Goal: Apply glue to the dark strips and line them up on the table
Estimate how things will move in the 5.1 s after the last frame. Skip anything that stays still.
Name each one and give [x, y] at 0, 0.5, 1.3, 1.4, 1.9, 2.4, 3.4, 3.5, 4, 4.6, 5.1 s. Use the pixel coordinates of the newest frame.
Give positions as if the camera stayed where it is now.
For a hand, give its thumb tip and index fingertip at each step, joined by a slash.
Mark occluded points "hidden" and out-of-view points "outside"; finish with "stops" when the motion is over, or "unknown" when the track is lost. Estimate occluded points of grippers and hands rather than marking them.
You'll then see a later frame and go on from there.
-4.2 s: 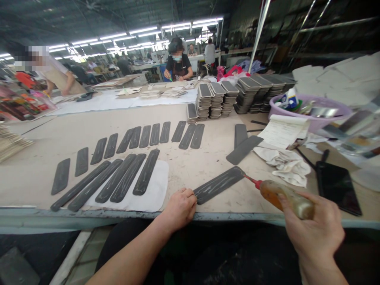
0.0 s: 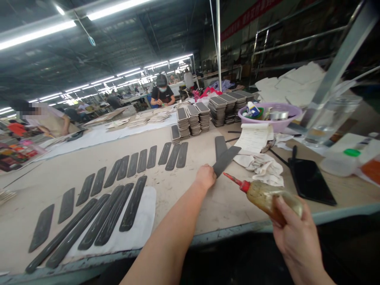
glue bottle with red nozzle: [270, 199] [268, 197] [227, 217] [218, 221] [205, 225] [226, 211] [207, 223] [206, 224] [225, 224] [227, 218] [236, 206]
dark rounded strip: [226, 160] [224, 159] [199, 204] [197, 206] [194, 206] stops
left hand: [214, 174]/[213, 175] [213, 174]/[213, 175] [184, 223]/[186, 220] [183, 223]/[185, 223] [181, 225]/[183, 230] stops
right hand: [276, 197]/[286, 195] [271, 198]/[282, 193] [230, 222]/[237, 209] [221, 225]/[226, 213] [209, 228]/[209, 220] [230, 214]/[232, 206] [208, 225]/[211, 215] [207, 226]/[210, 216] [226, 226]/[230, 217] [226, 219]/[231, 210] [235, 210]/[242, 202]

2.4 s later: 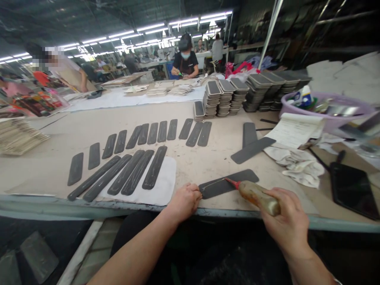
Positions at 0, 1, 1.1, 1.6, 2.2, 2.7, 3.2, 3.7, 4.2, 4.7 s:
glue bottle with red nozzle: [257, 196] [236, 202] [235, 202] [256, 207] [259, 202] [269, 194] [275, 192] [279, 187] [279, 183] [293, 193]
right hand: [261, 200]/[265, 193] [237, 204]/[242, 196] [236, 204]/[241, 196] [257, 209]/[263, 202] [258, 203]/[266, 197] [269, 197]/[278, 192] [274, 192]/[284, 189] [277, 185]/[290, 184] [279, 181]/[292, 179] [290, 190]/[304, 188]

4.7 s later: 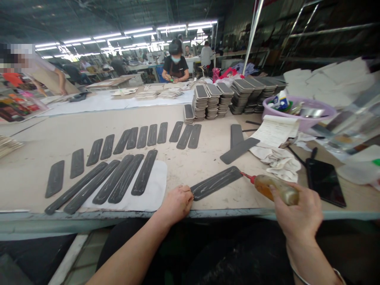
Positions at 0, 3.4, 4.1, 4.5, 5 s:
glue bottle with red nozzle: [274, 188] [288, 190] [294, 191] [257, 193] [232, 195]
dark rounded strip: [216, 183] hidden hidden hidden outside
dark rounded strip: [240, 150] [240, 150] [243, 150] [227, 175] [224, 176]
right hand: [272, 186]/[284, 184] [294, 188]/[305, 190] [299, 188]/[308, 188] [260, 194]/[268, 187] [234, 197]/[237, 190]

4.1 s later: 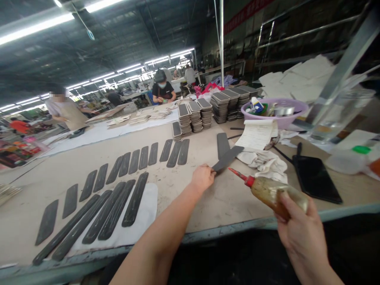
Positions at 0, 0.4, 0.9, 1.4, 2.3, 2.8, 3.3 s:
glue bottle with red nozzle: [277, 196] [239, 204] [215, 212] [211, 212] [252, 187] [263, 194] [218, 209]
dark rounded strip: [227, 159] [210, 190] [204, 192] stops
left hand: [213, 174]/[212, 175] [191, 222]/[191, 215] [191, 215]/[193, 213] [190, 216]/[192, 216] [190, 215]/[193, 214] [191, 213]/[193, 214] [192, 213]/[191, 217]
right hand: [278, 193]/[291, 190] [241, 206]/[250, 196] [217, 214]/[220, 205] [215, 214]/[216, 208] [249, 186]/[260, 181] [258, 192]/[271, 187] [218, 211]/[225, 202]

